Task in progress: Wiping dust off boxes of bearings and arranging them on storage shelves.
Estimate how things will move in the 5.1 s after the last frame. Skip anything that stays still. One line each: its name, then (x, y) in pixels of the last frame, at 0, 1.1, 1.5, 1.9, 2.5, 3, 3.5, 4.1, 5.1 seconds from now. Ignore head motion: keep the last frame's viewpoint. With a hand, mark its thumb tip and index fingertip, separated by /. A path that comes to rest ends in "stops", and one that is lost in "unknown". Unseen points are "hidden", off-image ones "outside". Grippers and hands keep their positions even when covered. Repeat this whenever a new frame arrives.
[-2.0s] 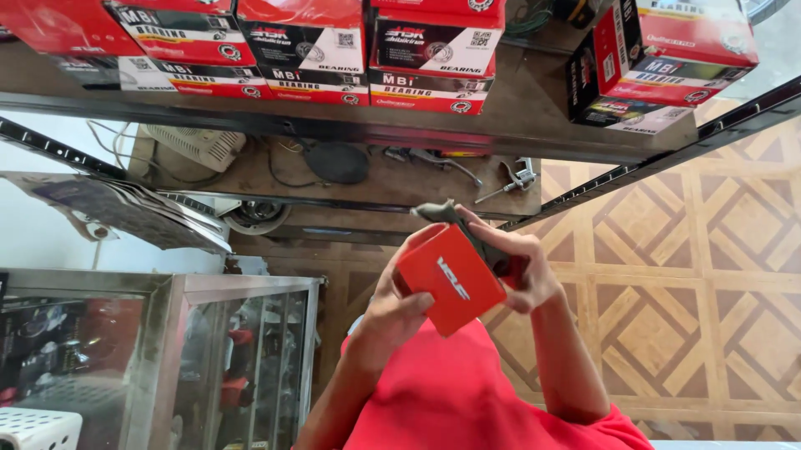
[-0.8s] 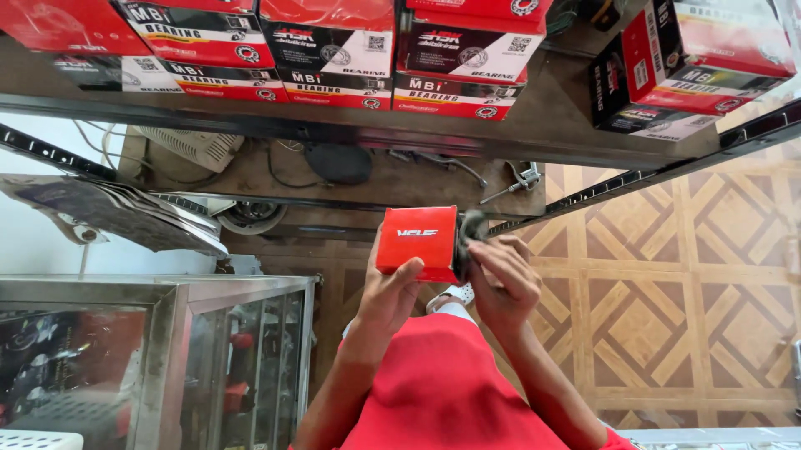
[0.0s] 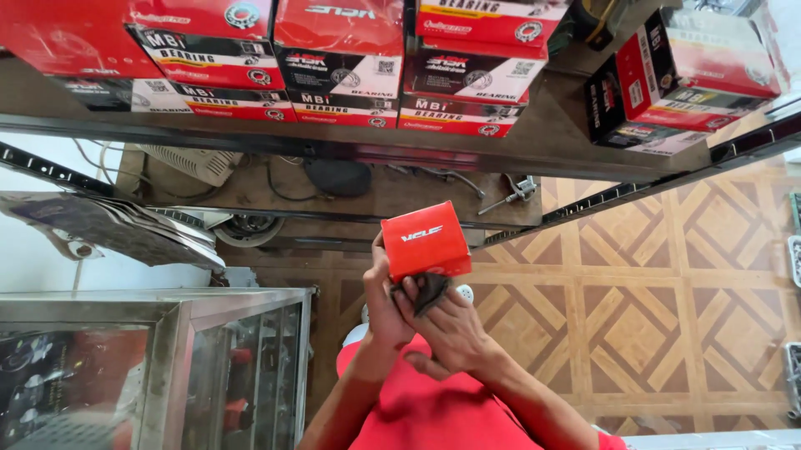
small red VCLE box: (425, 243) (433, 274) (437, 282) (436, 289) (430, 289) (447, 280) (485, 288) (530, 283) (576, 274)
dark gray wiping cloth: (425, 290) (454, 258) (445, 254) (437, 259) (412, 273) (481, 257) (504, 267) (548, 298) (663, 301)
left hand: (382, 258)/(395, 229) (446, 306)/(416, 242) (452, 318)/(422, 250) (449, 330)/(428, 255) (441, 327)/(427, 254) (457, 323)/(427, 245) (504, 324)/(469, 252) (560, 323)/(519, 259) (593, 317)/(552, 237)
right hand: (404, 354)/(399, 294) (470, 268)/(446, 258) (448, 261)/(436, 250) (447, 273)/(431, 262) (433, 300)/(406, 295) (473, 266)/(475, 251) (500, 272)/(493, 265) (553, 305)/(543, 302) (620, 321)/(625, 252)

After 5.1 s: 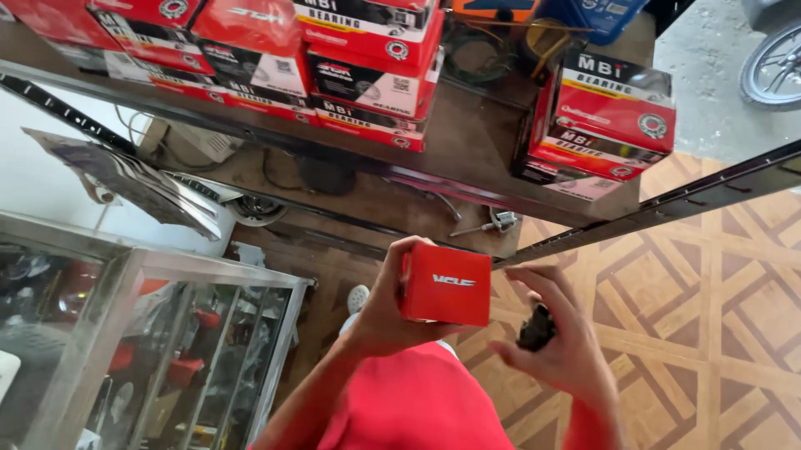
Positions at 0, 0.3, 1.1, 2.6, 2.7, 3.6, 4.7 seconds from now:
small red VCLE box: (446, 284) (426, 217) (480, 53) (481, 84) (485, 90) (487, 96) (496, 136)
dark gray wiping cloth: (537, 328) (486, 254) (545, 60) hidden hidden (615, 234) (485, 218)
left hand: (456, 330)/(428, 244) (423, 269)/(412, 160) (408, 176)/(398, 104) (493, 117)/(535, 0) (497, 112)/outside (457, 108)/(490, 32) (503, 154)/(506, 121)
right hand: (495, 341)/(510, 272) (459, 260)/(463, 152) (509, 100)/(544, 1) (493, 117)/(537, 92) (490, 130)/(530, 91) (538, 178)/(516, 132) (466, 187)/(485, 152)

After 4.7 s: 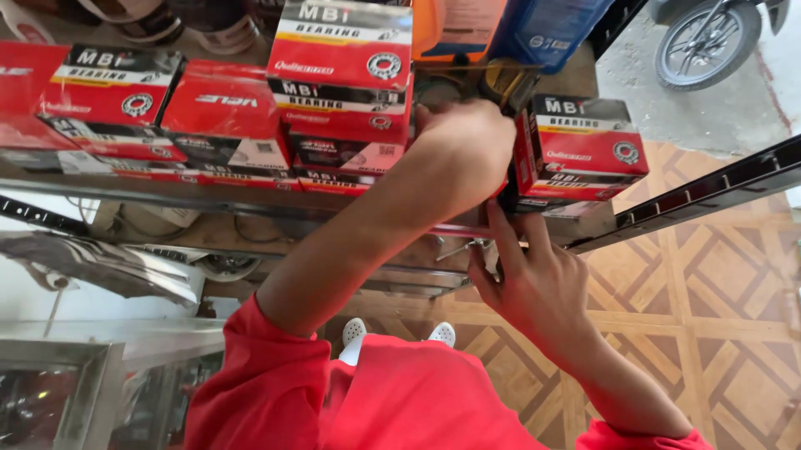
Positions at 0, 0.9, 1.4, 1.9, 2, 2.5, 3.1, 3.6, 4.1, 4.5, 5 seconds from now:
small red VCLE box: (482, 169) (482, 175) (478, 177) (458, 176) stops
dark gray wiping cloth: (502, 267) (496, 263) (499, 270) hidden hidden hidden (443, 100) (439, 91) (372, 334) (294, 340) (423, 370)
red and black MBi bearing box: (342, 60) (342, 60) (342, 60) (342, 60) (342, 60) (342, 60) (353, 74) (328, 65) (286, 312) (319, 332) (426, 399)
left hand: (493, 186)/(489, 152) (460, 193)/(479, 156) (453, 195)/(474, 152) (459, 191)/(502, 83) (400, 191)/(385, 124) (254, 167)/(189, 75) (326, 158)/outside (275, 178)/outside (284, 372)/(237, 257) (338, 382)/(307, 283) outside/(418, 339)
right hand: (476, 238)/(490, 203) (468, 242)/(479, 216) (469, 246)/(480, 220) (519, 203)/(531, 155) (520, 190)/(540, 108) (463, 197)/(464, 154) (396, 154)/outside (361, 163)/(366, 10) (345, 375)/(400, 264) (335, 383)/(296, 339) (444, 394)/(430, 363)

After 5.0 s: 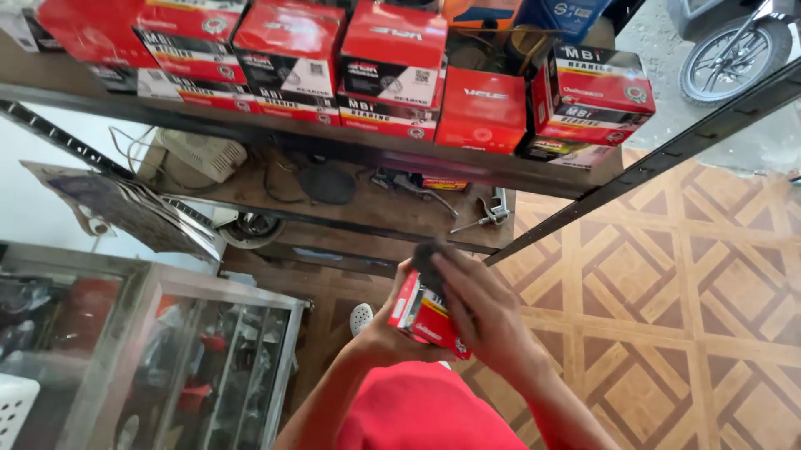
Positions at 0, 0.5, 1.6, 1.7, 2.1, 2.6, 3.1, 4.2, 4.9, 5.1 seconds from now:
dark gray wiping cloth: (431, 266) (461, 303) (334, 276) (363, 257) (317, 274) (282, 287) (365, 231) (374, 257) (403, 260) (382, 237)
red and black MBi bearing box: (429, 314) (444, 328) (338, 258) (325, 266) (354, 321) (331, 307) (359, 276) (350, 236) (350, 259) (374, 290)
left hand: (448, 356)/(427, 257) (456, 376)/(440, 272) (343, 313)/(339, 220) (331, 318)/(330, 222) (344, 349)/(368, 320) (330, 342)/(351, 302) (326, 258)/(355, 266) (323, 240)/(341, 231) (318, 273)/(371, 204) (340, 307)/(348, 288)
right hand: (448, 292)/(437, 258) (479, 335)/(473, 305) (356, 310)/(335, 285) (374, 290)/(365, 263) (332, 281)/(316, 269) (303, 304)/(276, 292) (369, 236)/(357, 229) (376, 282)/(379, 255) (410, 269)/(395, 232) (393, 256)/(371, 225)

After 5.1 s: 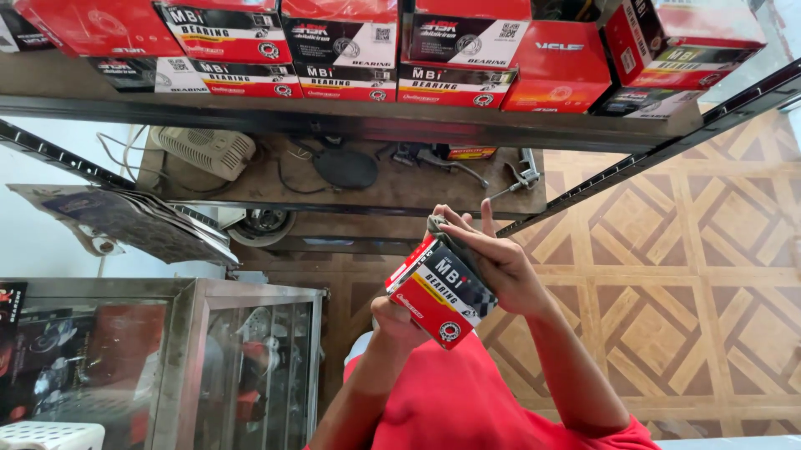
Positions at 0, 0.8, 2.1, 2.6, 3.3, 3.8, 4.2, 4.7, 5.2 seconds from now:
dark gray wiping cloth: (451, 235) (523, 251) (494, 251) (560, 225) (567, 224) (560, 202) (515, 215) (539, 253) (559, 245)
red and black MBi bearing box: (441, 290) (419, 273) (455, 220) (521, 237) (503, 216) (534, 224) (508, 228) (504, 214) (508, 274)
left hand: (405, 312)/(411, 292) (388, 285)/(425, 203) (435, 235)/(469, 194) (472, 225)/(490, 185) (468, 215)/(497, 213) (496, 212)/(523, 209) (459, 189)/(498, 204) (483, 219)/(521, 180) (460, 283)/(514, 250)
right hand: (465, 254)/(438, 224) (519, 249)/(514, 236) (463, 300)/(503, 245) (534, 273)/(567, 215) (530, 267)/(574, 223) (525, 251)/(524, 219) (492, 249)/(480, 237) (502, 279)/(529, 255) (542, 311)/(542, 228)

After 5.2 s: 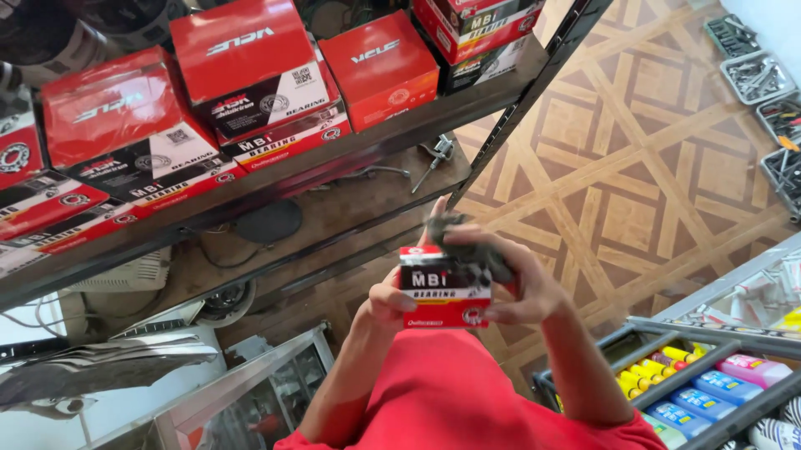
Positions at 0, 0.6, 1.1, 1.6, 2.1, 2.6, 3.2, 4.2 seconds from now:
dark gray wiping cloth: (471, 247) (461, 238) (486, 233) (464, 227) (472, 239) (505, 253) (555, 244) outside
red and black MBi bearing box: (444, 288) (428, 273) (472, 269) (461, 287) (442, 296) (438, 277) (435, 258) (359, 3)
left hand: (410, 311)/(445, 250) (404, 299)/(410, 200) (487, 333)/(450, 216) (488, 339)/(445, 248) (473, 336)/(420, 264) (473, 319)/(419, 249) (452, 305)/(412, 227) (354, 72)/(292, 16)
right hand: (483, 326)/(449, 235) (446, 313)/(460, 218) (480, 301)/(481, 260) (560, 264)/(470, 246) (518, 271)/(497, 267) (508, 261)/(499, 257) (549, 267)/(532, 225) (417, 66)/outside

